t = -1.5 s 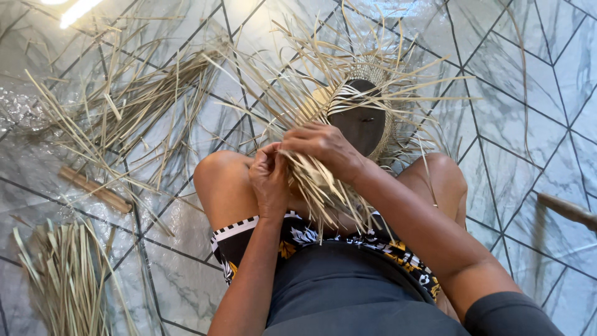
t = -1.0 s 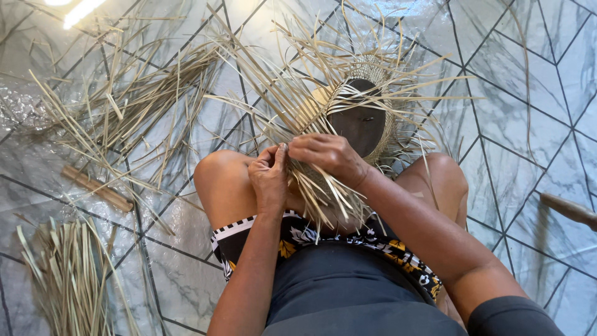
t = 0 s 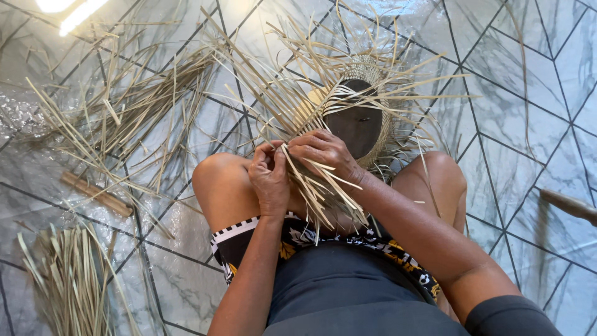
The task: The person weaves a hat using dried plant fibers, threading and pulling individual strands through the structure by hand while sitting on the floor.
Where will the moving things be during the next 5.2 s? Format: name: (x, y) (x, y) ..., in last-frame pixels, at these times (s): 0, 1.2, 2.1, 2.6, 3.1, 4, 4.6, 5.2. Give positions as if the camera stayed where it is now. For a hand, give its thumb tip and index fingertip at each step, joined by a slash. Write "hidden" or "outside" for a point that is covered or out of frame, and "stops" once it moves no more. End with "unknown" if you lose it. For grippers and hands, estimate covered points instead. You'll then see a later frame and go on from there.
partly woven straw hat on a dark form: (343, 129) (345, 129) (345, 127) (350, 123) stops
left hand: (279, 150)/(280, 143) (281, 143)/(283, 146) (287, 143)/(289, 146) (285, 142)/(286, 150) (293, 139)/(289, 139) (284, 136)/(285, 142) (287, 132)/(288, 135) (289, 134)/(293, 141)
right hand: (295, 154)/(289, 156) (281, 140)/(282, 135) (300, 150)/(294, 151) (281, 130)/(285, 129) (293, 131)/(304, 129) (291, 124)/(298, 124) (294, 125)/(294, 125) (298, 131)/(293, 132)

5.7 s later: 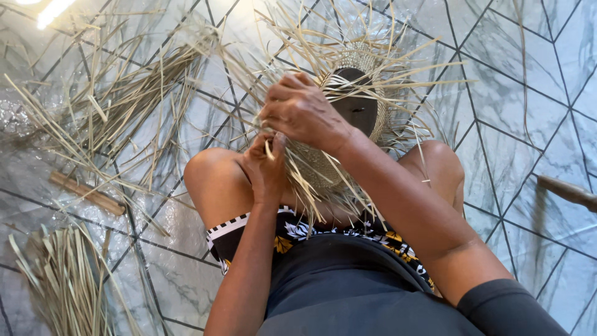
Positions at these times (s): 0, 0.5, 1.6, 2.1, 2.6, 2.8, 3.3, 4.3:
partly woven straw hat on a dark form: (345, 112) (336, 122) (337, 125) (339, 130) (337, 132) (343, 131) (339, 123) (331, 122)
left hand: (281, 135)/(280, 143) (282, 132)/(280, 134) (288, 130)/(284, 145) (286, 132)/(285, 139) (287, 138)/(288, 141) (306, 153)/(298, 153) (312, 156)/(302, 154) (321, 172)/(304, 163)
right hand: (261, 120)/(269, 120) (297, 147)/(297, 150) (314, 167)/(310, 158) (352, 194)/(347, 193) (358, 148)/(356, 135) (309, 173)/(325, 164) (347, 137)/(347, 149) (357, 106)/(356, 118)

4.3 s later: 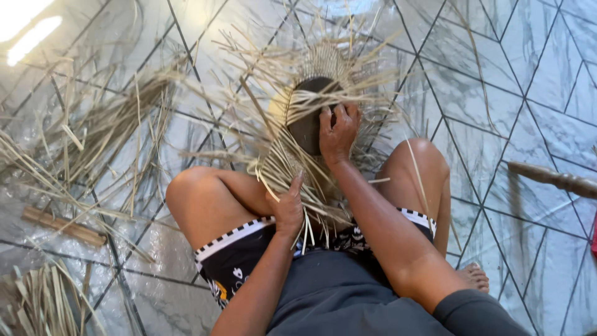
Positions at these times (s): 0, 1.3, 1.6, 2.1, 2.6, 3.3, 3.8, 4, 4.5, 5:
partly woven straw hat on a dark form: (308, 126) (312, 121) (311, 118) (310, 115) (306, 115) (317, 115) stops
left hand: (304, 176)/(287, 169) (299, 167)/(286, 161) (299, 169)/(289, 165) (290, 170)/(282, 165) (291, 169)/(283, 164) (283, 160)/(246, 149) (250, 126)/(251, 131) (275, 133)/(261, 131) (291, 147)/(263, 141) (289, 142)/(270, 139)
right hand: (331, 108)/(331, 121) (405, 96)/(394, 102) (368, 100)/(375, 95) (365, 98)/(373, 95) (358, 95)/(362, 94) (381, 123)/(381, 111) (272, 177)/(296, 157) (286, 167)/(289, 159) (317, 138)/(298, 150) (284, 160)/(282, 166)

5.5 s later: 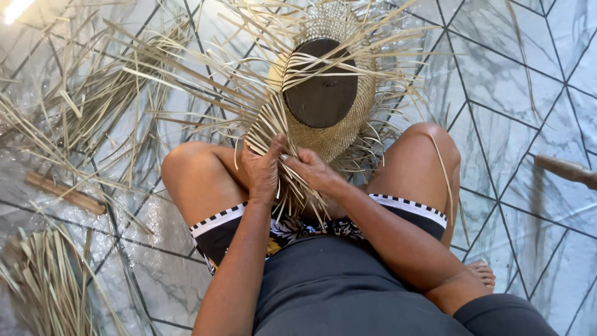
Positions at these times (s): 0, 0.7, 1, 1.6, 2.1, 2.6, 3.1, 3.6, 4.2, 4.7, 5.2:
partly woven straw hat on a dark form: (315, 98) (310, 89) (308, 90) (308, 87) (306, 83) (302, 88) (306, 86) (306, 95) (315, 85) (308, 92) (305, 88)
left hand: (287, 134)/(268, 127) (280, 87)/(265, 90) (274, 86)/(263, 91) (272, 83)/(268, 94) (275, 79)/(265, 92) (250, 117)/(250, 107) (239, 130)/(226, 124) (255, 137)/(240, 132) (227, 128)/(234, 114) (267, 98)/(271, 104) (241, 147)/(231, 131)
right hand: (280, 151)/(282, 158) (297, 90)/(291, 86) (281, 85)/(275, 79) (278, 88)/(276, 83) (246, 136)/(247, 138) (208, 179)/(206, 182) (260, 154)/(258, 151) (316, 78)/(333, 84) (341, 58)/(348, 74) (329, 65)/(339, 79) (330, 73)/(334, 68)

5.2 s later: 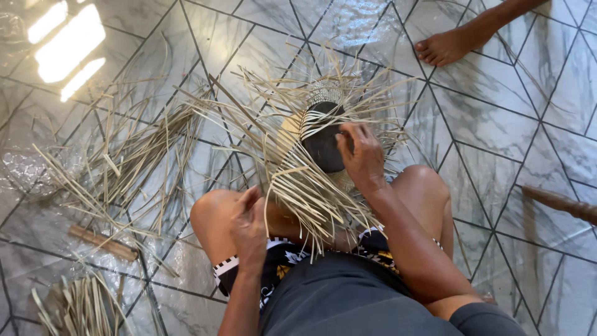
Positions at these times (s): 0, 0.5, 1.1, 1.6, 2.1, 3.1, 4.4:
partly woven straw hat on a dark form: (317, 149) (325, 150) (326, 138) (322, 142) (319, 143) (325, 151) (326, 150)
left hand: (265, 201)/(256, 187) (293, 149)/(286, 148) (295, 132)/(285, 138) (270, 146)/(272, 157) (265, 174)/(263, 170) (260, 181)/(266, 176) (268, 179)/(272, 187)
right hand: (337, 137)/(340, 132) (303, 138)/(301, 134) (273, 173)/(259, 173) (248, 201)/(246, 201) (247, 213)/(245, 215) (310, 135)/(302, 130) (299, 142)/(292, 140)

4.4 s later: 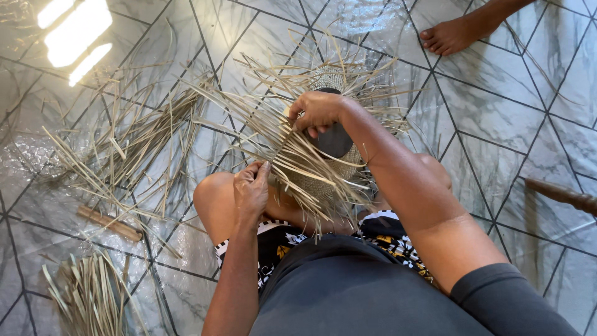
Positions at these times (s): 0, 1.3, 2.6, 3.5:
left hand: (267, 166)/(271, 174) (266, 163)/(273, 161) (275, 165)/(274, 164) (265, 167)/(264, 160)
right hand: (297, 129)/(291, 128) (270, 165)/(265, 161) (261, 162)/(264, 157) (264, 162)/(267, 159)

